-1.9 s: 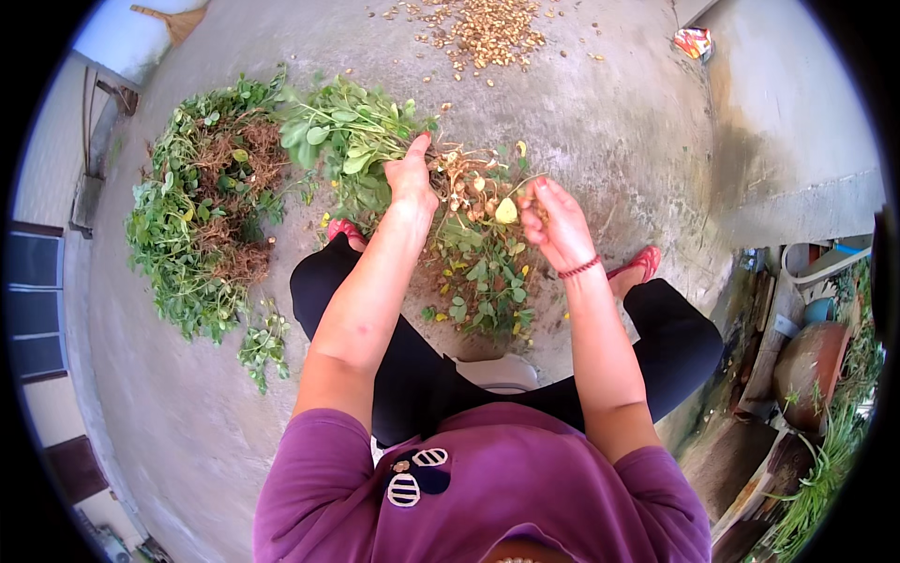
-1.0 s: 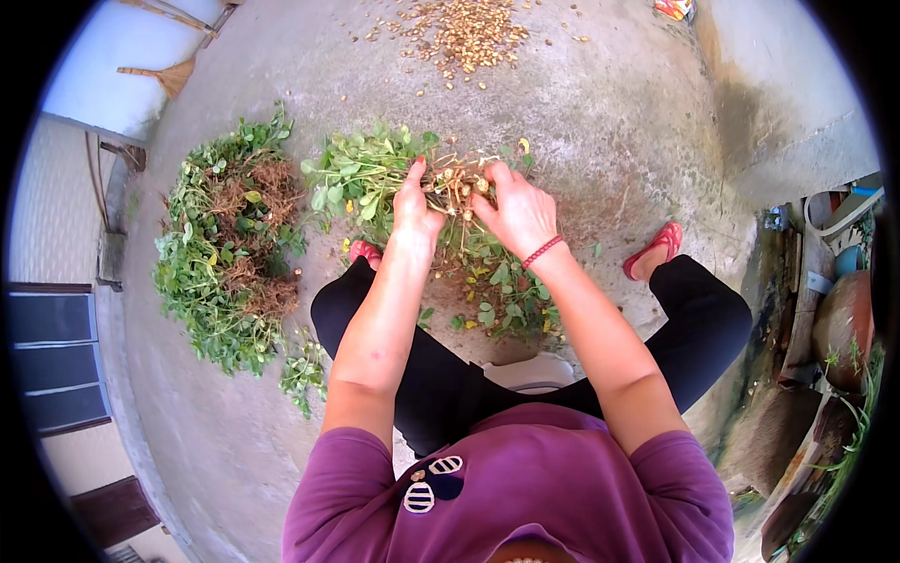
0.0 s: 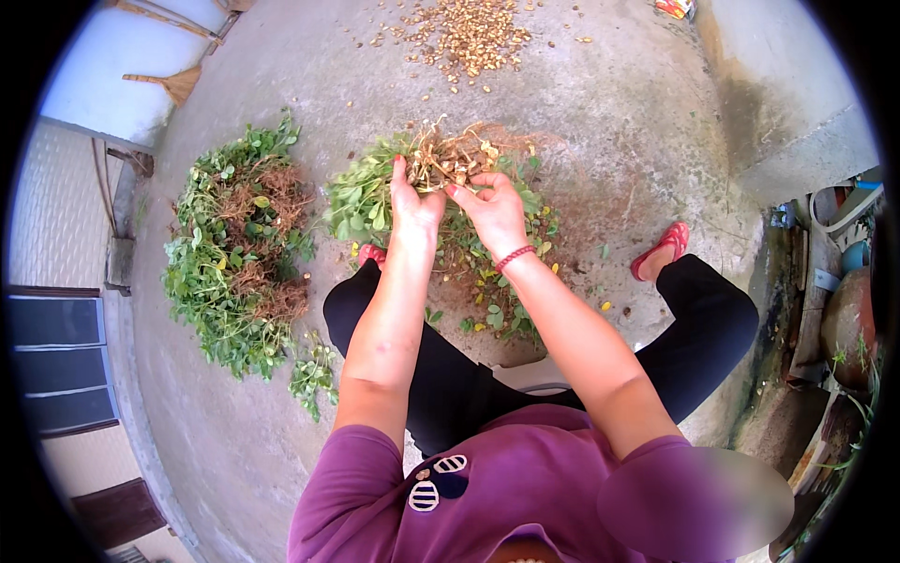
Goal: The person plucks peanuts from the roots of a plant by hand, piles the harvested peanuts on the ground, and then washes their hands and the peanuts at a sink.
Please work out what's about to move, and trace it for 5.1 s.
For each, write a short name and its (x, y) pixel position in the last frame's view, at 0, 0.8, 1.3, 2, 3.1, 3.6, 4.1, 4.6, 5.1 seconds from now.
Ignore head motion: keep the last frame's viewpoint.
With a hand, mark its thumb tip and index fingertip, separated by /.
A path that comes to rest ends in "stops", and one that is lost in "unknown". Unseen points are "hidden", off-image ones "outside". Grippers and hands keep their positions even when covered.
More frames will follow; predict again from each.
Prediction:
uprooted peanut plant: (408, 172) (401, 177) (408, 177) (412, 176) (420, 170) (395, 175) (393, 165) (426, 149) (415, 168)
left hand: (399, 157)/(422, 144) (399, 155)/(418, 147) (408, 157)/(431, 153) (404, 161)/(426, 149) (387, 164)/(415, 145) (387, 161)/(414, 146) (365, 161)/(392, 150) (375, 159)/(395, 158) (373, 167)/(401, 153)
right hand: (456, 189)/(474, 185) (485, 214)/(484, 214) (480, 177)/(484, 177) (464, 201)/(458, 202) (458, 219)/(466, 211) (471, 169)/(469, 171) (480, 232)/(474, 228) (462, 256)/(445, 232) (443, 211)/(454, 190)

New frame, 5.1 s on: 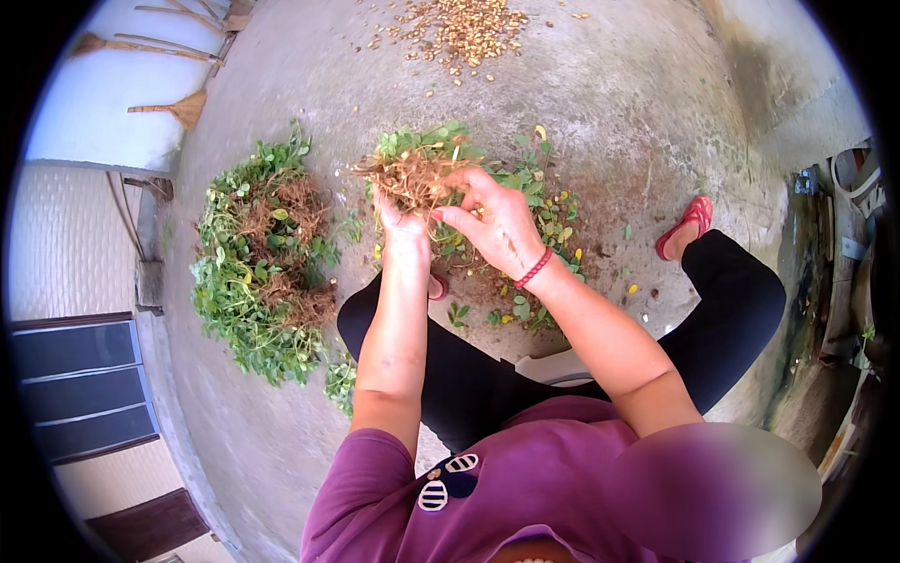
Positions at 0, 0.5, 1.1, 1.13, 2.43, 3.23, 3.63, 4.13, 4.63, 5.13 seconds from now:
uprooted peanut plant: (418, 169) (407, 165) (418, 166) (412, 169) (426, 160) (426, 158) (439, 158) (441, 156) (457, 165) (433, 163)
left hand: (378, 171)/(405, 154) (388, 162)/(412, 156) (377, 193)/(403, 190) (374, 196)/(400, 192) (452, 160)/(442, 165) (469, 167)/(465, 153) (458, 159)/(474, 155) (457, 155)/(466, 149) (460, 158)/(475, 156) (445, 155)/(461, 150)
right hand: (447, 210)/(457, 188) (507, 211)/(517, 206) (588, 197)/(572, 200) (586, 167)/(566, 175) (497, 214)/(496, 203) (507, 193)/(507, 173) (498, 195)/(491, 167) (498, 173)/(500, 168) (510, 158)/(517, 151) (485, 197)/(486, 188)

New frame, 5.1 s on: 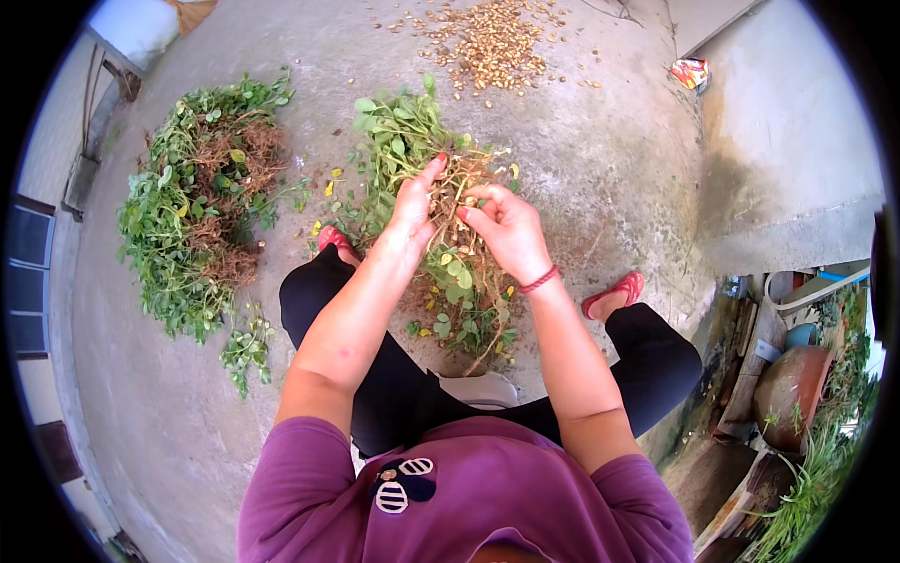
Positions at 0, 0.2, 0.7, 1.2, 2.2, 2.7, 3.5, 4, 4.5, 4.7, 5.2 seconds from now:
bunch of loose leafy stems: (464, 303) (464, 303) (464, 303) (464, 303) (464, 303) (464, 303) (463, 238) (470, 216) (456, 225) (460, 235) (462, 230)
left hand: (442, 159)/(456, 160) (449, 160)/(454, 166) (451, 161)/(460, 166) (457, 176)/(442, 154) (338, 176)/(344, 173) (382, 223)/(372, 223) (386, 228)/(361, 238) (383, 222)/(362, 218) (436, 237)/(423, 215) (421, 261)/(421, 256) (369, 230)/(342, 230)
right hand: (467, 212)/(471, 203) (477, 203)/(489, 206) (543, 200)/(540, 208) (542, 230)/(536, 223) (524, 126)/(517, 137) (561, 296)/(561, 301) (474, 277)/(493, 293) (531, 207)/(547, 199) (476, 243)/(487, 227) (505, 256)/(514, 240) (547, 228)/(553, 218)

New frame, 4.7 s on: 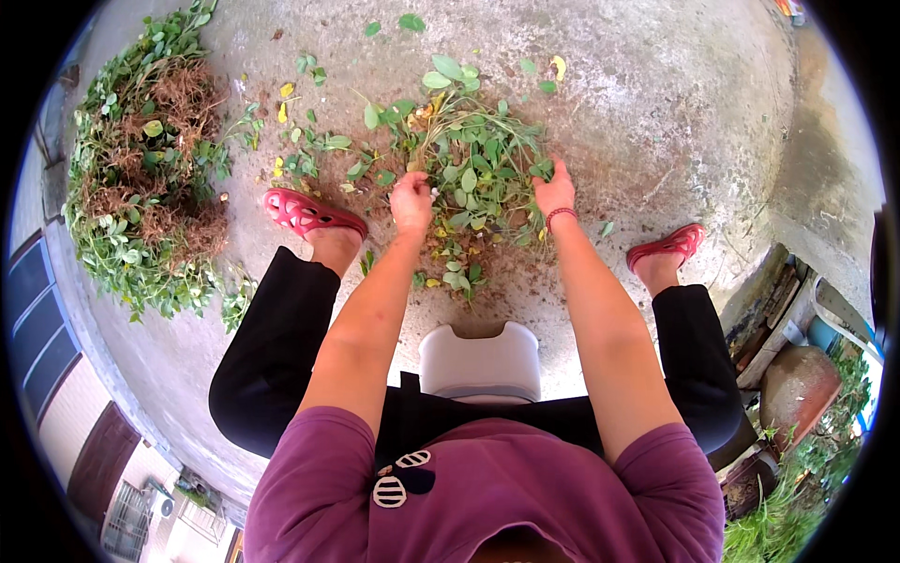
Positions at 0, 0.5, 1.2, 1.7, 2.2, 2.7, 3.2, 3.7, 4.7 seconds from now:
bunch of loose leafy stems: (475, 158) (477, 141) (472, 158) (481, 214) (494, 234) stops
left hand: (424, 185)/(423, 179) (350, 150)/(315, 155) (491, 183)/(479, 176) (391, 94)/(375, 73) (556, 321)/(567, 242) (472, 230)/(472, 152) (513, 262)/(518, 197) (491, 209)/(478, 175) outside
right hand: (538, 178)/(552, 155) (598, 144)/(607, 129) (488, 190)/(507, 159) (537, 220)/(537, 217) (523, 220)/(513, 230) (704, 316)/(672, 233) (535, 246)/(537, 251) (514, 313)/(506, 297) (760, 72)/(755, 71)

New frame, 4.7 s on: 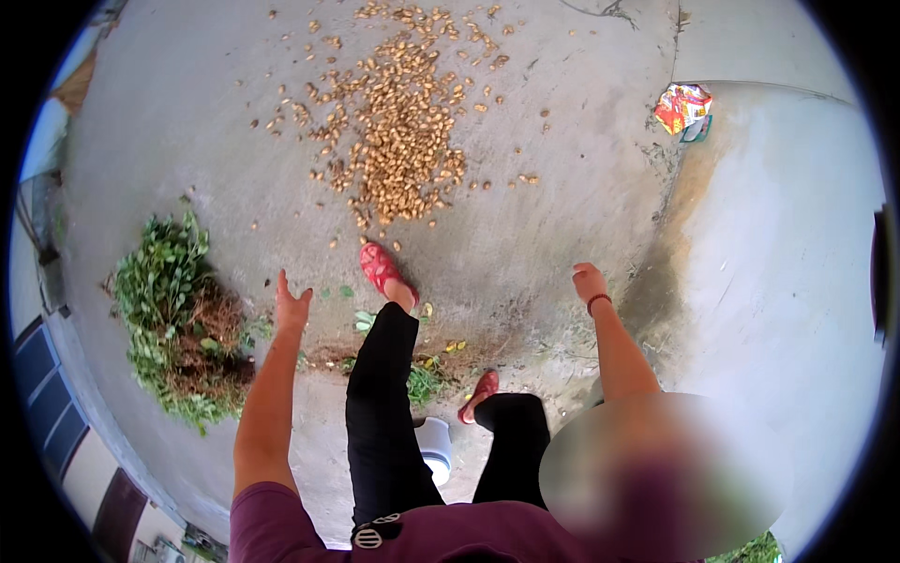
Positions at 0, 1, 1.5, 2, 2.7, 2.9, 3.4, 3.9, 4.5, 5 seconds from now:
pile of peanuts in shells: (401, 134) (405, 120) (403, 123) (402, 125) (412, 64) (436, 76) (427, 77) (395, 77) (375, 62) (386, 59)
left hand: (308, 288)/(281, 269) (366, 160)/(366, 143) (359, 147)/(341, 133) (369, 181)/(355, 162) (295, 153)/(274, 143) (296, 225)/(277, 229) (338, 226)/(326, 216) (325, 211)/(310, 204) (303, 132)/(296, 127) (266, 112)/(257, 115)
right hand: (577, 274)/(576, 269) (461, 139)/(464, 128) (476, 92)/(485, 83) (405, 244)/(393, 241) (421, 142)/(413, 130) (451, 233)/(434, 227) (409, 256)/(397, 255) (381, 220)/(369, 217) (416, 69)/(408, 57) (357, 131)/(347, 123)

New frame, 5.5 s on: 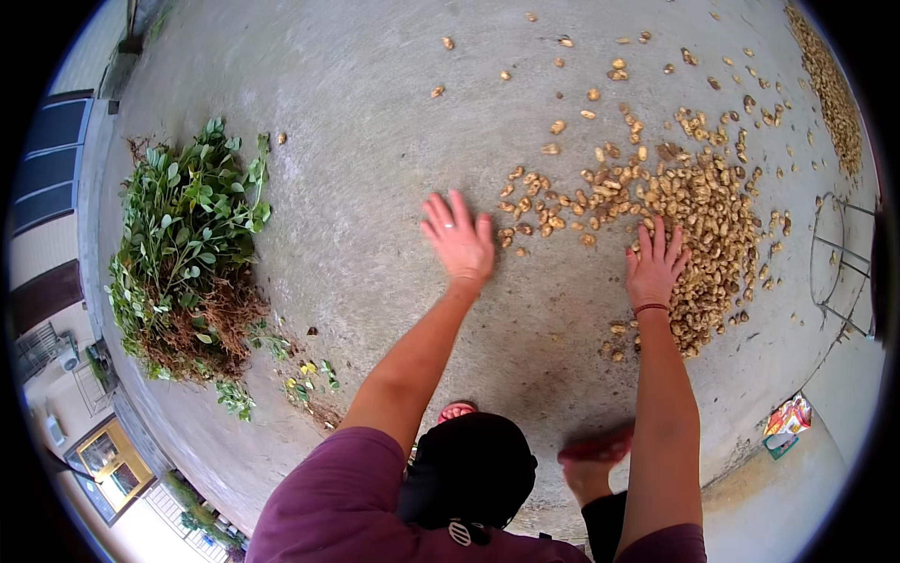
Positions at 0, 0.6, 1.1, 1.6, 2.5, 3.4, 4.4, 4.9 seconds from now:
pile of peanuts in shells: (699, 232) (684, 228) (684, 236) (677, 217) (691, 229) (700, 212) (694, 256) (692, 236)
left hand: (481, 216)/(451, 194) (418, 191)/(407, 138) (294, 166)/(276, 164) (367, 119)/(364, 104) (336, 88)/(317, 79) (629, 128)/(645, 102) (706, 167)/(707, 143) (615, 282)/(655, 294)
right hand: (633, 252)/(644, 226) (612, 254)/(619, 228) (637, 266)/(645, 247) (557, 234)/(552, 211) (686, 227)/(706, 209) (684, 205)/(701, 189) (675, 391)/(687, 396) (675, 309)/(695, 328)

